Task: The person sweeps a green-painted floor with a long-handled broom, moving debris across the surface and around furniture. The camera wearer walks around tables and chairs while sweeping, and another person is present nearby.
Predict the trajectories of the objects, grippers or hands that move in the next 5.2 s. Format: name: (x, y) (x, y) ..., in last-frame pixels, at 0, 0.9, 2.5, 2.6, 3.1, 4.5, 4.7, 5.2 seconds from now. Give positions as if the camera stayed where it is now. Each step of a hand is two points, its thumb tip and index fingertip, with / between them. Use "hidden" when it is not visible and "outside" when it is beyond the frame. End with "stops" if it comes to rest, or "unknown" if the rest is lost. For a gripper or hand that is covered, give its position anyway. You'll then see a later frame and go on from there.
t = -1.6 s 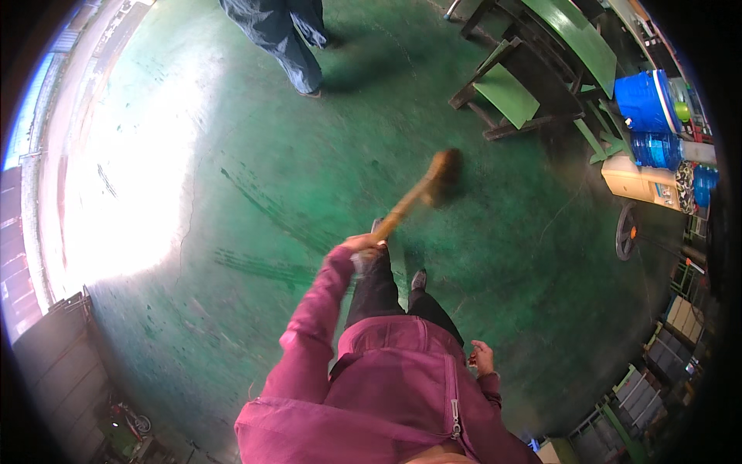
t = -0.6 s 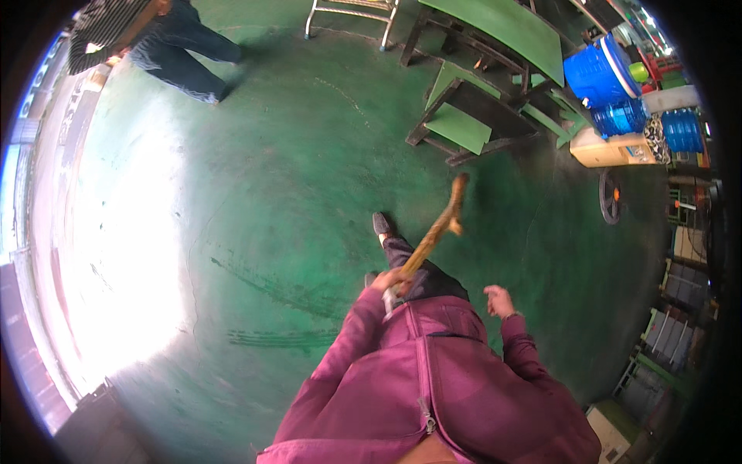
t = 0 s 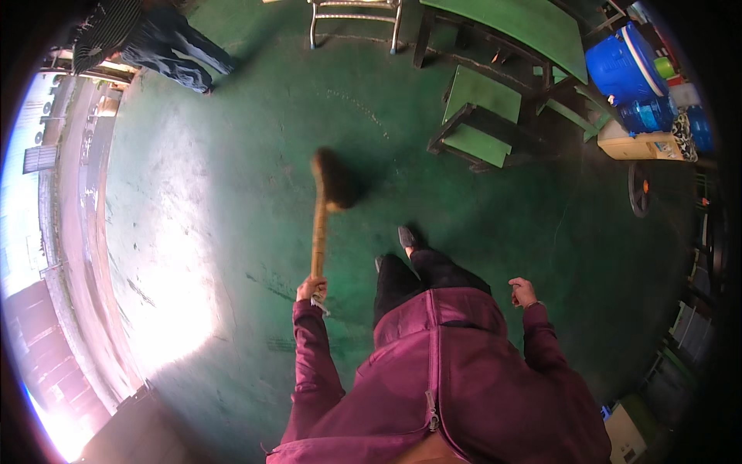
long-handled straw broom: (320, 220) (373, 103) (313, 50) (277, 69) (216, 73) (175, 84) (207, 33) (222, 26)
left hand: (324, 276)/(322, 274) (359, 140)/(361, 138) (299, 85)/(303, 85) (269, 110)/(270, 110) (236, 92)/(235, 92) (190, 95)/(187, 100) (204, 59)/(206, 60) (216, 43)/(220, 45)
right hand: (515, 285)/(509, 282) (487, 250)/(482, 245) (445, 68)/(441, 71) (455, 75)/(450, 78) (406, 49)/(401, 52) (324, 36)/(325, 41) (318, 21)/(319, 26) outside

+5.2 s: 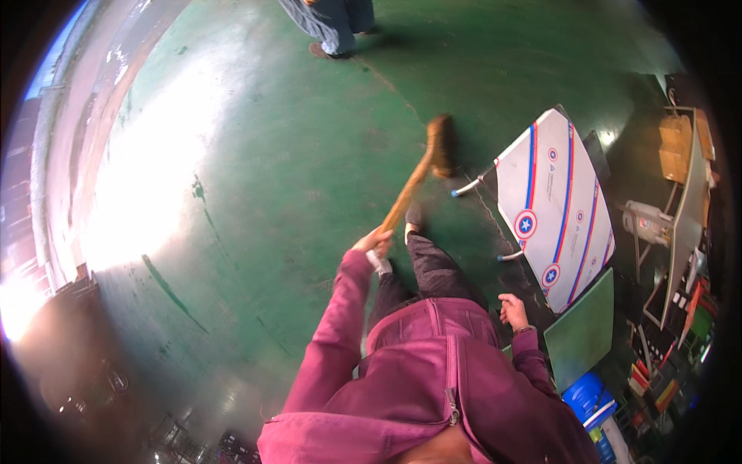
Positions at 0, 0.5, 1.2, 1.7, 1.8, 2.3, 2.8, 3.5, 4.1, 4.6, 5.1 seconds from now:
long-handled straw broom: (413, 186) (276, 202) (443, 146) (317, 106) (329, 95) (546, 65) (553, 75) (464, 20) (569, 64) (417, 15) outside
left hand: (390, 235)/(391, 229) (298, 251)/(295, 254) (386, 191)/(387, 180) (291, 184)/(290, 173) (289, 173)/(291, 160) (497, 86)/(495, 75) (327, 107)/(322, 107) (350, 89)/(349, 88) (349, 107)/(347, 111) (372, 89)/(373, 88) (358, 34)/(360, 41)
right hand: (505, 302)/(500, 297) (512, 274)/(507, 269) (492, 272)/(488, 267) (434, 146)/(442, 132) (394, 128)/(401, 123) (521, 84)/(517, 93) (534, 91)/(536, 94) (481, 65)/(486, 69) (550, 77)/(552, 80) (441, 49)/(445, 54) (498, 20)/(502, 26)

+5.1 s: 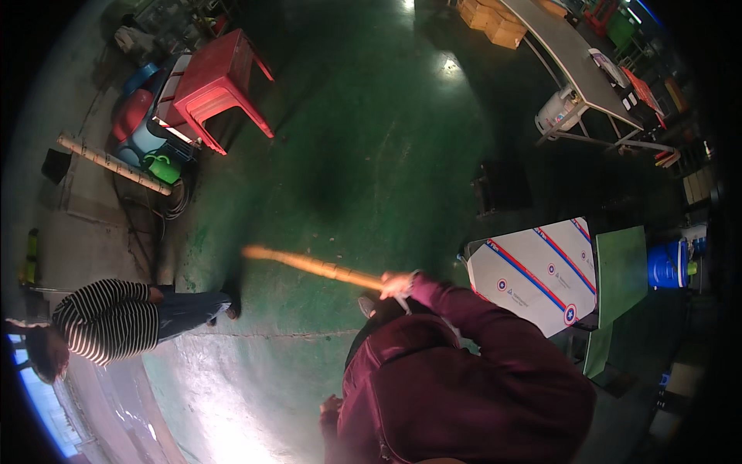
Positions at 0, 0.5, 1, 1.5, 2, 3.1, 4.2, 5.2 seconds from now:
long-handled straw broom: (319, 268) (459, 141) (405, 123) (304, 233) (345, 144) (516, 95) (456, 57) (495, 55)
left hand: (329, 393)/(330, 386) (293, 345)/(293, 341) (316, 322)/(315, 316) (342, 334)/(340, 330) (322, 280)/(321, 277) (303, 152)/(302, 152) (390, 100)/(388, 103) (463, 73)/(459, 75)
right hand: (381, 298)/(387, 294) (458, 201)/(466, 201) (408, 156)/(411, 156) (352, 242)/(356, 238) (426, 175)/(426, 174) (511, 119)/(514, 120) (480, 84)/(482, 87) (510, 71)/(508, 74)

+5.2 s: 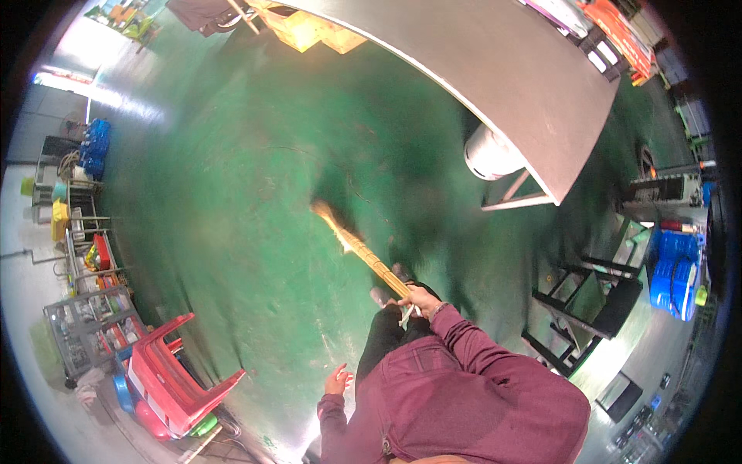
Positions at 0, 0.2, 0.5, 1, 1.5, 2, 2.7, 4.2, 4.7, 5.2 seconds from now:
long-handled straw broom: (363, 252) (354, 230) (439, 123) (386, 119) (285, 275) (228, 224) (237, 283) (309, 441) (248, 423) (259, 418)
left hand: (345, 374)/(343, 364) (338, 370)/(336, 362) (336, 356)/(332, 349) (392, 344)/(390, 338) (412, 355)/(405, 351) (435, 346)/(427, 345) (417, 378)/(415, 377) (390, 422)/(389, 420) (373, 429)/(374, 426) (359, 452)/(362, 448)
right hand: (402, 305)/(401, 292) (405, 281)/(405, 272) (467, 175)/(463, 173) (416, 165)/(415, 161) (334, 259)/(328, 257) (274, 206)/(272, 202) (272, 283)/(266, 275) (295, 423)/(296, 420) (246, 410)/(245, 409) (268, 413)/(267, 410)

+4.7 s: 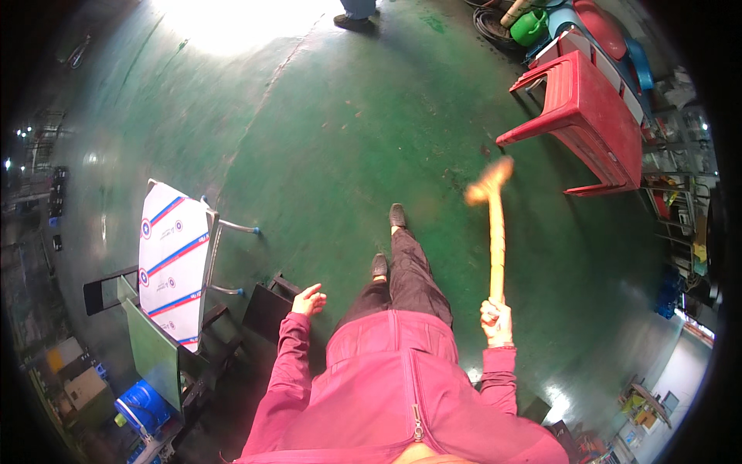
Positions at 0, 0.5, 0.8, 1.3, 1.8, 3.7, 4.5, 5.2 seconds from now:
long-handled straw broom: (496, 232) (478, 196) (385, 119) (407, 129) (297, 137) (281, 25) (312, 21) (231, 28)
left hand: (318, 295)/(318, 286) (314, 264)/(314, 256) (353, 190)/(357, 195) (428, 180)/(425, 185) (297, 171)/(299, 171) (280, 56)/(279, 51) (301, 34)/(307, 35) (223, 49)/(229, 49)
right hand: (495, 295)/(495, 296) (466, 235)/(468, 233) (405, 168)/(406, 165) (399, 173)/(394, 181) (461, 220)/(459, 223) (441, 176)/(437, 179) (373, 124)/(374, 128) (339, 54)/(340, 58)

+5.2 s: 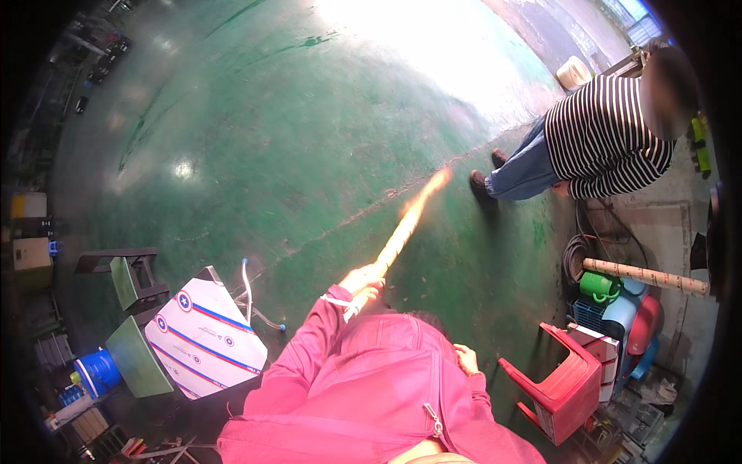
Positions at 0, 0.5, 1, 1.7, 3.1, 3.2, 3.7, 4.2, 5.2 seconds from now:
long-handled straw broom: (401, 234) (342, 190) (423, 147) (354, 85) (315, 65) (301, 60) (231, 194) (264, 97) (319, 64)
left hand: (379, 280)/(382, 274) (339, 215)/(340, 218) (411, 182)/(423, 193) (357, 115)/(358, 116) (327, 81)/(323, 85) (316, 82)/(311, 87) (277, 203)/(274, 206) (286, 107)/(284, 113) (329, 72)/(324, 76)
right hand: (457, 352)/(455, 345) (489, 345)/(486, 339) (512, 234)/(507, 232) (524, 261)/(519, 260) (474, 188)/(470, 189) (488, 194)/(484, 195) (443, 132)/(439, 134) (462, 132)/(457, 134) (438, 113)/(433, 116)

